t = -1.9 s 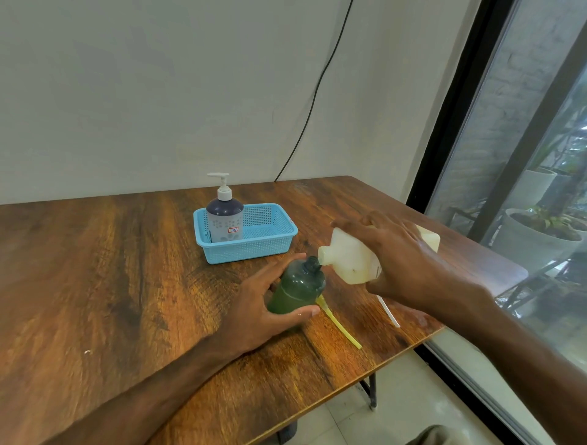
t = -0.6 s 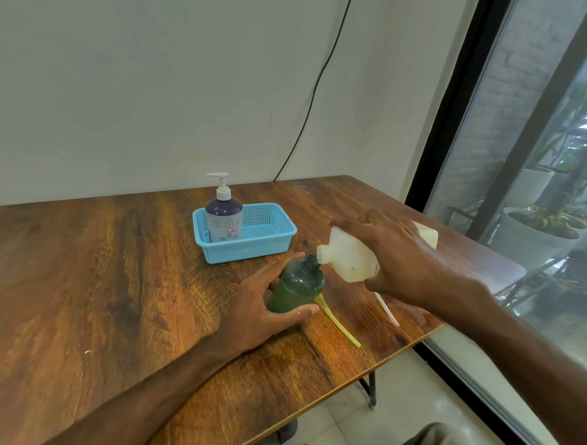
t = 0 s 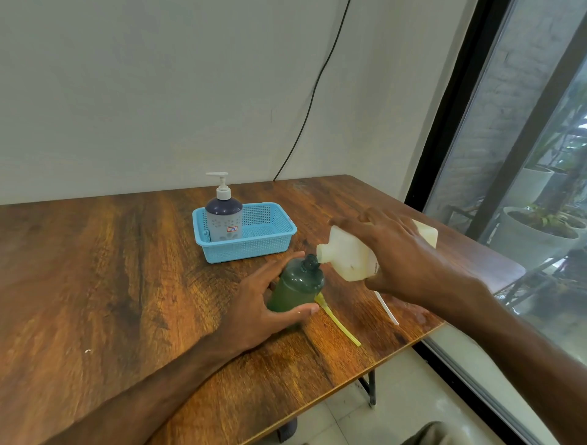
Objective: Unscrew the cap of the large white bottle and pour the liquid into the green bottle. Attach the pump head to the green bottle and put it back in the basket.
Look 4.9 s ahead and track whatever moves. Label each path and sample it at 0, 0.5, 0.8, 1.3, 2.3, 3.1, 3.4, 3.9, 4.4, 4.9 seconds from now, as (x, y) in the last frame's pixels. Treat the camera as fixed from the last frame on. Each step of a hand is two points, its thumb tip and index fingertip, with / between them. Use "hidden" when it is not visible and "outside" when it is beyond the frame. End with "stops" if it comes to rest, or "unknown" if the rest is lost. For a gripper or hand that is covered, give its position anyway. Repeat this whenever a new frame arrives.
large white bottle: (369, 249) (368, 250) (368, 252) (345, 247) stops
green bottle: (296, 287) (295, 288) (295, 289) (290, 290) (290, 289) (289, 289) (287, 290) (283, 290) (287, 289) (289, 285)
green pump head with yellow tube: (320, 299) (320, 299) (320, 299) (320, 299) (317, 290) (324, 218) (323, 182) (293, 247) (290, 247) (293, 242)
left hand: (314, 307)/(301, 252) (315, 308)/(300, 252) (314, 308)/(300, 252) (313, 303)/(297, 260) (312, 302)/(292, 253) (311, 300)/(293, 257) (309, 301)/(290, 256) (305, 301)/(289, 255) (278, 258)/(274, 232) (308, 252)/(300, 237)
right hand: (354, 279)/(331, 214) (354, 277)/(331, 216) (353, 282)/(332, 219) (324, 254)/(350, 218) (313, 290)/(307, 277) (321, 222)/(319, 192) (323, 189)/(322, 154) (286, 262)/(290, 231) (272, 304)/(287, 261) (275, 300)/(290, 263)

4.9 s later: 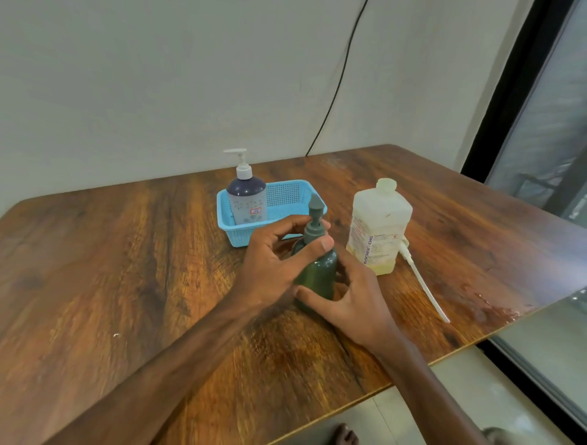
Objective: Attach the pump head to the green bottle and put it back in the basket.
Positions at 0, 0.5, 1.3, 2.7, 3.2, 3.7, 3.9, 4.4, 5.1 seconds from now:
green bottle: (315, 274) (317, 274) (316, 275) (318, 273) (319, 272) (321, 271) (321, 270) (320, 271) (291, 187)
green pump head with yellow tube: (315, 228) (319, 231) (317, 231) (319, 228) (322, 226) (321, 221) (322, 221) (323, 224) (302, 134)
left hand: (334, 238)/(324, 221) (313, 234)/(328, 224) (333, 239)/(328, 210) (335, 242)/(318, 216) (340, 235)/(342, 220) (332, 221)/(319, 200) (335, 222)/(325, 200) (335, 235)/(333, 222) (256, 209)/(225, 181)
right hand: (298, 291)/(316, 249) (299, 288)/(312, 248) (301, 289)/(311, 253) (299, 288)/(315, 247) (299, 285)/(314, 249) (299, 288)/(314, 251) (301, 287)/(317, 251) (299, 285)/(313, 253) (264, 190)/(298, 167)

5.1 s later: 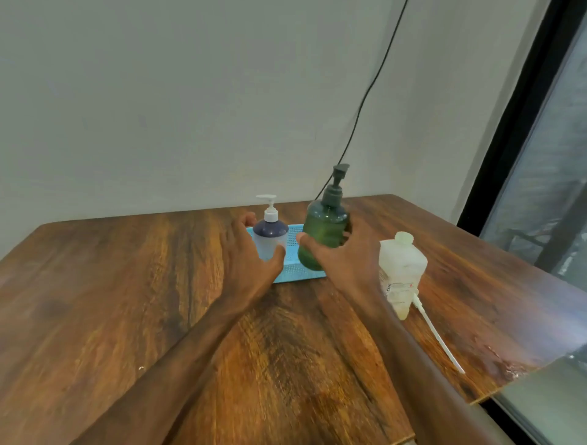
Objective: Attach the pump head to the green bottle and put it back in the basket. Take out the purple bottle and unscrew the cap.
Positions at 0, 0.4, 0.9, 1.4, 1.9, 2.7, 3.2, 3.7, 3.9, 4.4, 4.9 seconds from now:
green bottle: (324, 235) (308, 235) stops
green pump head with yellow tube: (334, 190) (311, 204) (310, 210) stops
purple pump bottle: (271, 240) (271, 240) (271, 240) (271, 240) (271, 242) (326, 261) (331, 321) (327, 322) stops
left hand: (281, 250)/(254, 223) (283, 262)/(250, 236) (282, 261)/(249, 235) (283, 261)/(248, 238) (284, 267)/(245, 238) (282, 277)/(269, 236) (340, 341)/(326, 277) (343, 329)/(326, 271) (339, 332)/(321, 269) (336, 331)/(321, 271) (335, 332)/(322, 274)
right hand: (298, 236)/(328, 217) (293, 237)/(313, 222) (289, 244)/(309, 227) (303, 249)/(319, 226) (259, 243)/(284, 224) (309, 261)/(337, 226) (316, 333)/(346, 281) (316, 283)/(326, 268) (322, 283)/(325, 267) (312, 296)/(340, 268) (323, 285)/(344, 254)

